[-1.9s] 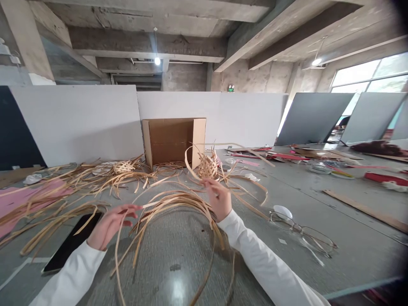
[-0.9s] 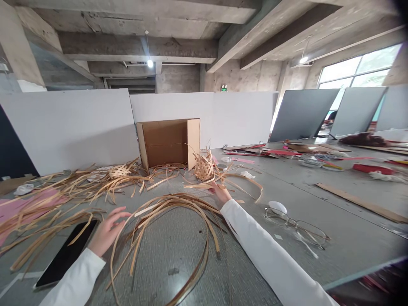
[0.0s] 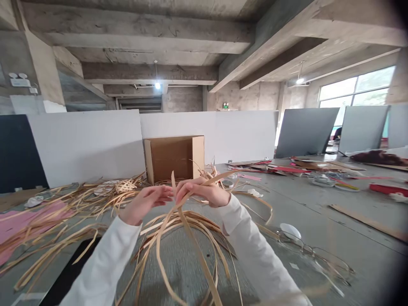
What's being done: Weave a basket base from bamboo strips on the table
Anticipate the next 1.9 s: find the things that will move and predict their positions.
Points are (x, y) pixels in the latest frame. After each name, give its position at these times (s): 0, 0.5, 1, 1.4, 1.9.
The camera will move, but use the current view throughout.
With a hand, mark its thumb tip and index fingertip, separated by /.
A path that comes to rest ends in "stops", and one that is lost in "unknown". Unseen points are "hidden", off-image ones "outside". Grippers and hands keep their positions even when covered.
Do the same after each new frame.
bunch of bamboo strips: (178, 208) (174, 217) (179, 208) (179, 206) (171, 202)
left hand: (166, 185)/(172, 189) (159, 180)/(159, 180) (165, 185)/(169, 184) (165, 185)/(168, 182) (158, 182)/(158, 179)
right hand: (187, 184)/(179, 203) (175, 187)/(180, 196) (162, 213)/(175, 211) (164, 212)/(176, 212) (162, 209)/(170, 197)

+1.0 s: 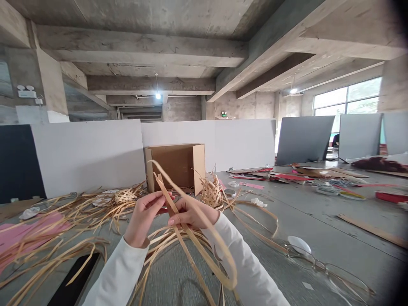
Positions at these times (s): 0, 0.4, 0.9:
bunch of bamboo strips: (182, 221) (182, 219) (173, 213)
left hand: (167, 196)/(171, 194) (167, 195)/(170, 192) (161, 193)/(160, 190)
right hand: (165, 226)/(178, 224) (167, 225)/(179, 224) (164, 222)/(172, 208)

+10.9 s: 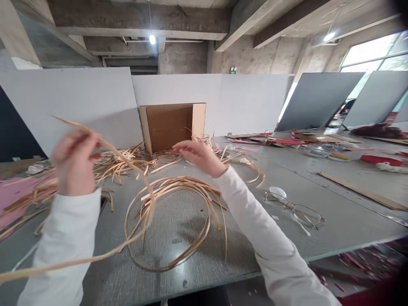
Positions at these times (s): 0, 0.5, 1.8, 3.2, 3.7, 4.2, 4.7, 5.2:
bunch of bamboo strips: (140, 174) (162, 205) (135, 214) (153, 214) (154, 209) (164, 211) (165, 214) (157, 210)
left hand: (96, 135)/(91, 132) (158, 190)/(156, 189) (148, 189)/(144, 183) (156, 215)/(155, 201) (157, 204)/(156, 200) (169, 208)/(164, 201) (170, 214)/(167, 207) (161, 203)/(161, 198)
right hand: (181, 151)/(173, 149) (166, 225)/(163, 217) (186, 193)/(182, 183) (244, 154)/(242, 155) (173, 191)/(176, 191) (165, 194)/(169, 194) (165, 196)/(167, 200) (165, 199)/(165, 195)

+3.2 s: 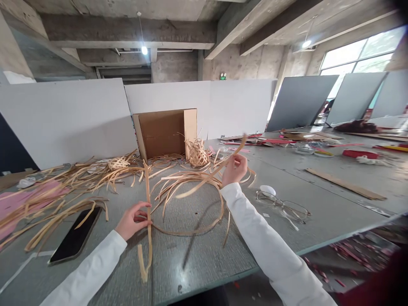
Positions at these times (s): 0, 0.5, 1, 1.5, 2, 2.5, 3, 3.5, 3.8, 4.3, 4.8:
bunch of bamboo strips: (149, 221) (149, 215) (159, 217) (161, 219) (152, 216) (145, 211) (143, 211) (141, 210) (138, 209) (135, 201) (146, 207)
left hand: (152, 222)/(151, 207) (152, 210)/(152, 206) (164, 214)/(160, 207) (165, 220)/(163, 213) (156, 209)/(156, 204) (144, 200)/(142, 196) (145, 201)/(143, 197) (141, 201)/(138, 198) stops
right hand: (233, 157)/(232, 157) (167, 196)/(170, 196) (160, 199)/(163, 200) (160, 202)/(162, 206) (160, 205)/(160, 201) (163, 218)/(160, 219) (164, 210)/(165, 213) (157, 221)/(159, 222) (157, 222)/(159, 223) (167, 234)/(162, 233) (165, 206)/(158, 197)

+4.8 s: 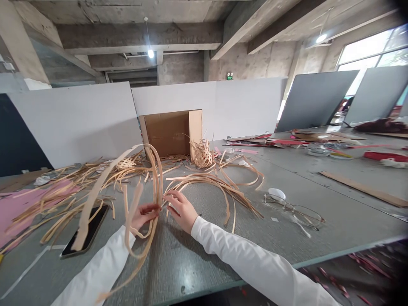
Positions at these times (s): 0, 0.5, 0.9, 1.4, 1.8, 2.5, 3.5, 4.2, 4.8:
bunch of bamboo strips: (150, 207) (162, 214) (149, 201) (152, 214) (152, 229) (151, 233) (132, 215) (152, 218) (145, 208)
right hand: (169, 206)/(163, 197) (174, 201)/(168, 192) (176, 211)/(169, 208) (167, 209)/(160, 200) (157, 226)/(149, 213) (158, 223)/(151, 214) (170, 201)/(167, 201) (196, 174)/(191, 170) (178, 213)/(187, 216)

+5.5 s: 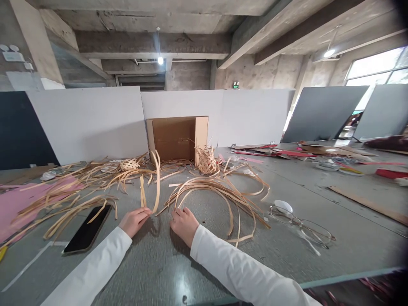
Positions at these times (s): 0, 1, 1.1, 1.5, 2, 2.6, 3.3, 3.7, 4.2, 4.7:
bunch of bamboo strips: (150, 211) (155, 217) (153, 219) (153, 222) (151, 218) (150, 222) (152, 229) (150, 225) stops
curved bamboo strip: hidden (205, 171) (214, 153) (189, 168) (160, 215) stops
curved bamboo strip: hidden hidden hidden hidden hidden hidden hidden hidden (186, 191) (189, 172)
left hand: (148, 214)/(153, 215) (155, 226)/(164, 223) (156, 225)/(164, 226) (157, 232)/(160, 229) (156, 234)/(158, 223) (155, 231)/(161, 224) (156, 242)/(163, 223) (154, 238)/(163, 223) stops
right hand: (172, 222)/(174, 225) (243, 172)/(243, 168) (248, 170)/(249, 166) (216, 180)/(207, 178) (165, 247)/(163, 245) (166, 286)/(168, 284) (161, 254)/(155, 251) (172, 233)/(166, 230) (174, 213)/(176, 215) (212, 193)/(212, 191)

